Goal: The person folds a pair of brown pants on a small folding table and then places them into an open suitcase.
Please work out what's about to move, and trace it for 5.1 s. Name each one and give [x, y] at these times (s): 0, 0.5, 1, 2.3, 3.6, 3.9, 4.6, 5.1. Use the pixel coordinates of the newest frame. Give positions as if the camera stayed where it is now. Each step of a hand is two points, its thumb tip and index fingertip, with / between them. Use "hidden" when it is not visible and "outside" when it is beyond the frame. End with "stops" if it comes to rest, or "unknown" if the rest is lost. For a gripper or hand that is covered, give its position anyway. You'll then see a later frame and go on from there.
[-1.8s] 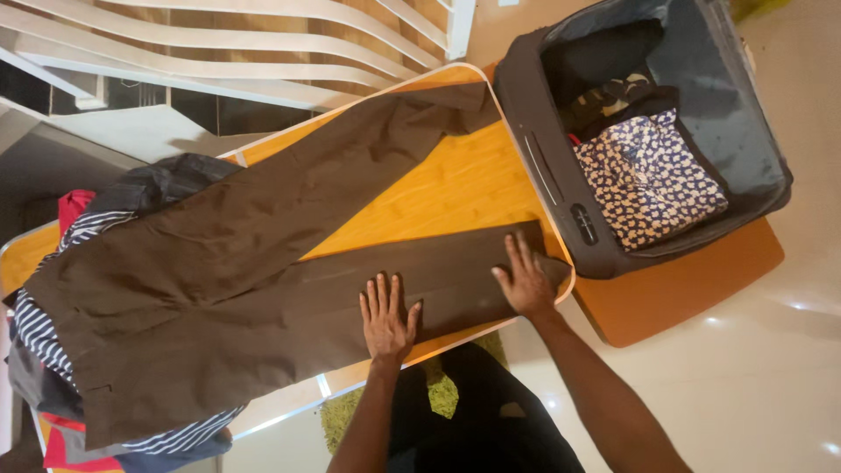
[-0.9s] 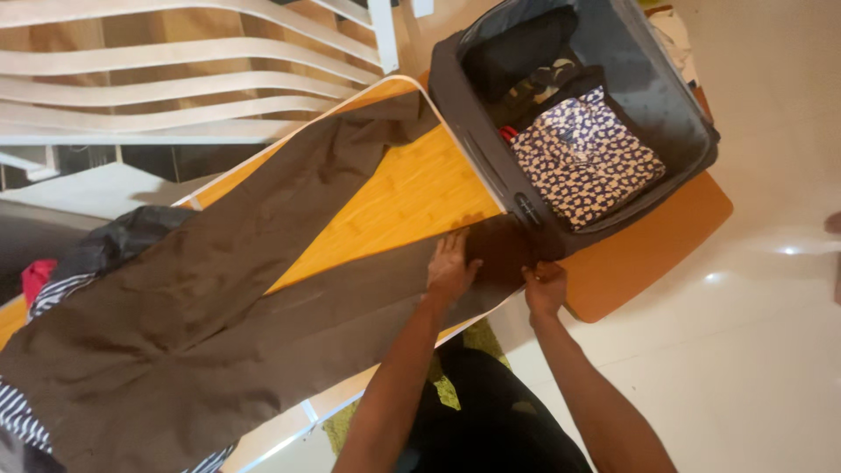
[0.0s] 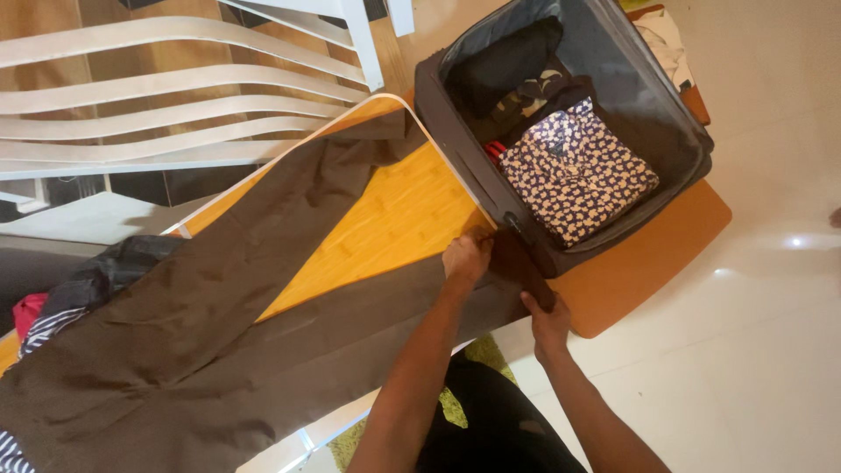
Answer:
brown pants: [234, 342] [228, 344] [214, 357] [179, 380] [131, 368] [164, 349] [209, 340] [209, 351]
left hand: [490, 239]/[485, 233] [457, 292]/[451, 263] [337, 352]/[296, 342] [132, 454]/[118, 453] outside [57, 362]/[25, 352] [161, 336]/[130, 319] [195, 341]/[160, 326]
right hand: [523, 293]/[541, 284] [467, 299]/[469, 279] [458, 300]/[466, 265] [319, 352]/[317, 325] [36, 375]/[3, 347] [91, 351]/[59, 331] [182, 329]/[156, 303] [304, 249]/[299, 217]

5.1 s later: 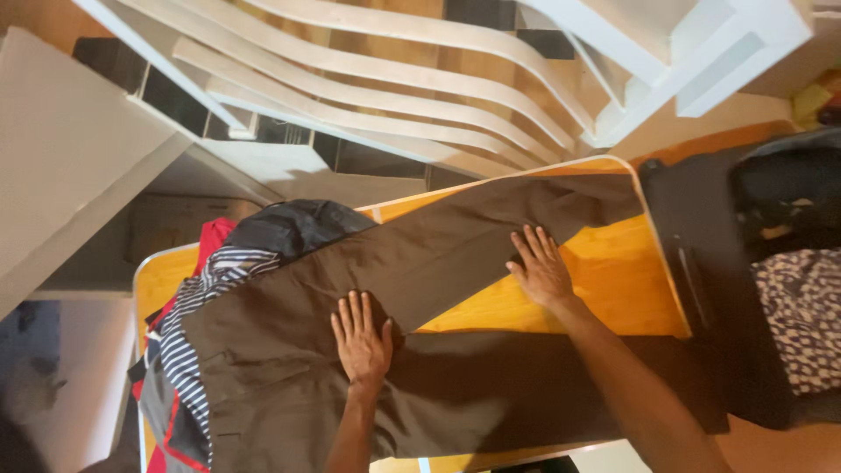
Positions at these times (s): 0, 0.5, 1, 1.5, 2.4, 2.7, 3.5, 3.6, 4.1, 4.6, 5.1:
brown pants: [388, 331] [421, 336] [414, 336] [391, 334] [404, 339] [399, 339] [389, 349] [394, 348] [402, 331] stops
left hand: [387, 319]/[362, 293] [464, 325]/[436, 299] [456, 329]/[434, 308] [564, 274]/[548, 245] [566, 234]/[536, 197] [568, 236]/[533, 196] [522, 271]/[493, 243] [540, 287]/[519, 256] [480, 333]/[449, 307] [465, 389]/[435, 363] [360, 394]/[340, 376]
right hand: [509, 266]/[515, 233] [594, 238]/[603, 223] [604, 263]/[611, 239] [609, 212]/[614, 214] [577, 217]/[577, 183] [589, 185]/[611, 153] [547, 250]/[554, 218] [544, 266]/[546, 234] [556, 298]/[563, 263] [536, 363]/[532, 325] [495, 361]/[493, 331]

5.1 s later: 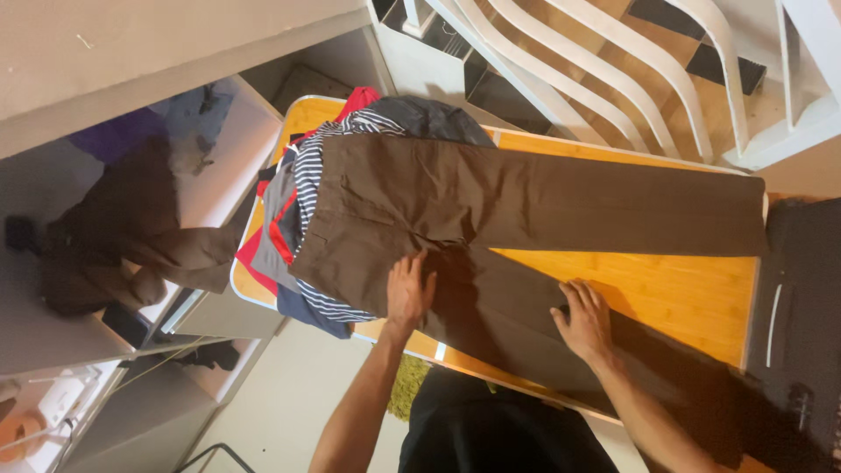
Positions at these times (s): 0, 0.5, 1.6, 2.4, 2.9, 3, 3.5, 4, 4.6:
brown pants: [470, 250] [483, 241] [488, 237] [465, 259] [459, 247] [459, 242] [479, 270] [476, 293] [486, 297]
left hand: [433, 273]/[424, 251] [351, 176]/[341, 155] [351, 157]/[354, 150] [331, 168]/[332, 160] [325, 173]/[323, 168] [322, 175]/[320, 168] [314, 229]/[311, 225] [307, 266]/[299, 266] [313, 282]/[294, 275]
right hand: [553, 308]/[564, 283] [460, 254]/[466, 231] [400, 161]/[404, 150] [565, 186]/[566, 173] [607, 174]/[613, 167] [613, 178]/[617, 169] [621, 271]/[623, 261] [576, 366]/[579, 358] [564, 386]/[566, 371]

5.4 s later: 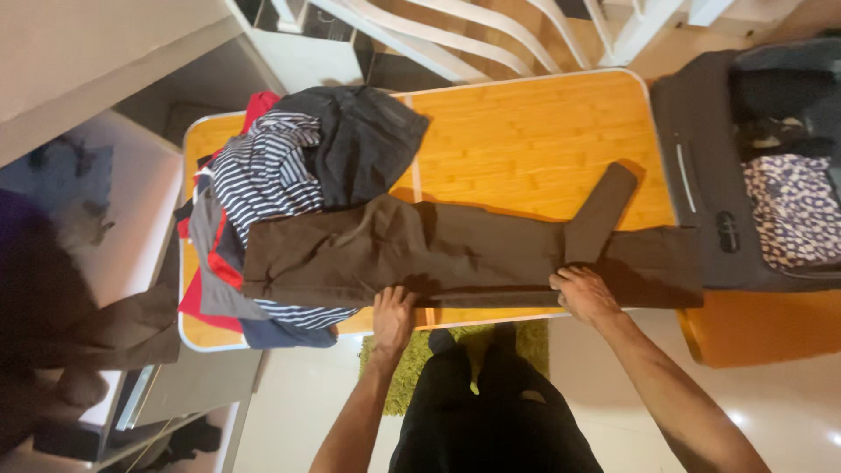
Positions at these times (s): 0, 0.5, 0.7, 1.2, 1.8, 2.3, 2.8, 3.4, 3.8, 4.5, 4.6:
brown pants: [440, 256] [442, 247] [446, 244] [443, 244] [462, 237] [480, 233] [467, 236] [485, 234] [467, 236] [463, 241] [460, 243]
left hand: [410, 306]/[416, 292] [421, 305]/[420, 290] [451, 289]/[444, 275] [562, 274]/[547, 244] [558, 277]/[542, 244] [556, 282]/[542, 245] [551, 282]/[538, 247] [645, 247]/[640, 217] [681, 243]/[690, 218] [681, 228]/[679, 220] [681, 229]/[683, 219]
right hand: [564, 296]/[557, 287] [553, 298]/[555, 286] [578, 262]/[583, 253] [618, 198]/[645, 173] [659, 190]/[659, 191] [720, 219]/[734, 212] [694, 236]/[724, 214] [698, 265]/[737, 232] [690, 273]/[721, 241] [692, 280]/[695, 286] [684, 283]/[694, 285]

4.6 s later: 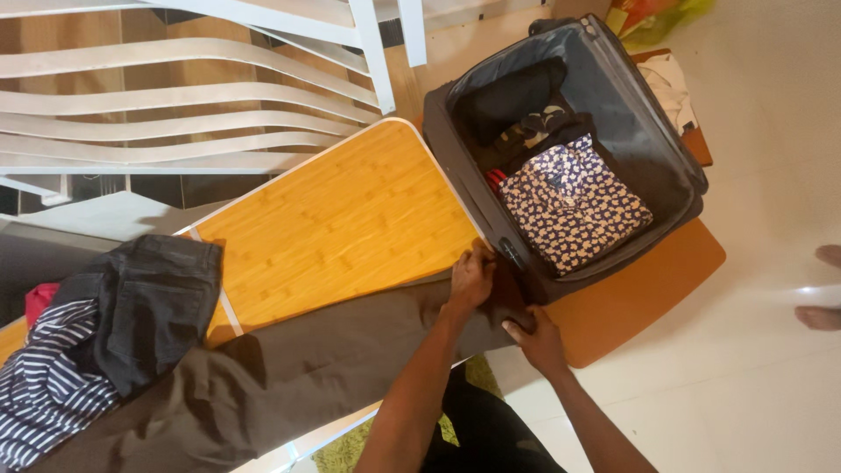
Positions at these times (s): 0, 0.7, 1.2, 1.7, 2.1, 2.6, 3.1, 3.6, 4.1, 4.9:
brown pants: [276, 388] [276, 384] [274, 394] [263, 412] [275, 401] [253, 421] [240, 413] [199, 404] [223, 365] [217, 364]
left hand: [493, 264]/[490, 255] [459, 271]/[467, 260] [438, 272]/[448, 261] [479, 303]/[484, 285] [372, 348]/[351, 331] [87, 468]/outside [85, 464]/outside outside [3, 445]/outside [280, 388]/[233, 362]
right hand: [506, 324]/[522, 316] [510, 321]/[525, 313] [504, 315]/[518, 289] [480, 298]/[488, 280] [478, 296]/[491, 290] [423, 307]/[437, 296] [404, 300]/[425, 283] [455, 243]/[475, 234] [443, 228]/[466, 220] [318, 357]/[317, 316]

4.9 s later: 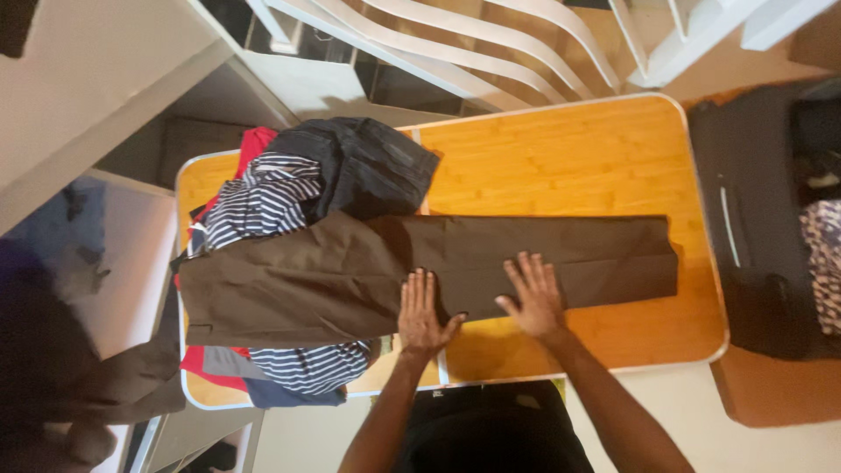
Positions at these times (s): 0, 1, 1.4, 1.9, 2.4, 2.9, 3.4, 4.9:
brown pants: [420, 269] [437, 275] [464, 273] [485, 266] [465, 275] stops
left hand: [463, 315]/[429, 273] [527, 304]/[497, 267] [564, 305]/[535, 268] [566, 300]/[536, 263] [595, 275]/[566, 238] [589, 280]/[566, 239] [505, 289]/[462, 269] [382, 285]/[361, 268]
right hand: [497, 301]/[508, 262] [641, 275]/[665, 244] [652, 228]/[663, 204] [669, 209]/[685, 193] [604, 255]/[611, 219] [584, 283]/[587, 251] [619, 277]/[633, 246] [569, 290]/[579, 260]

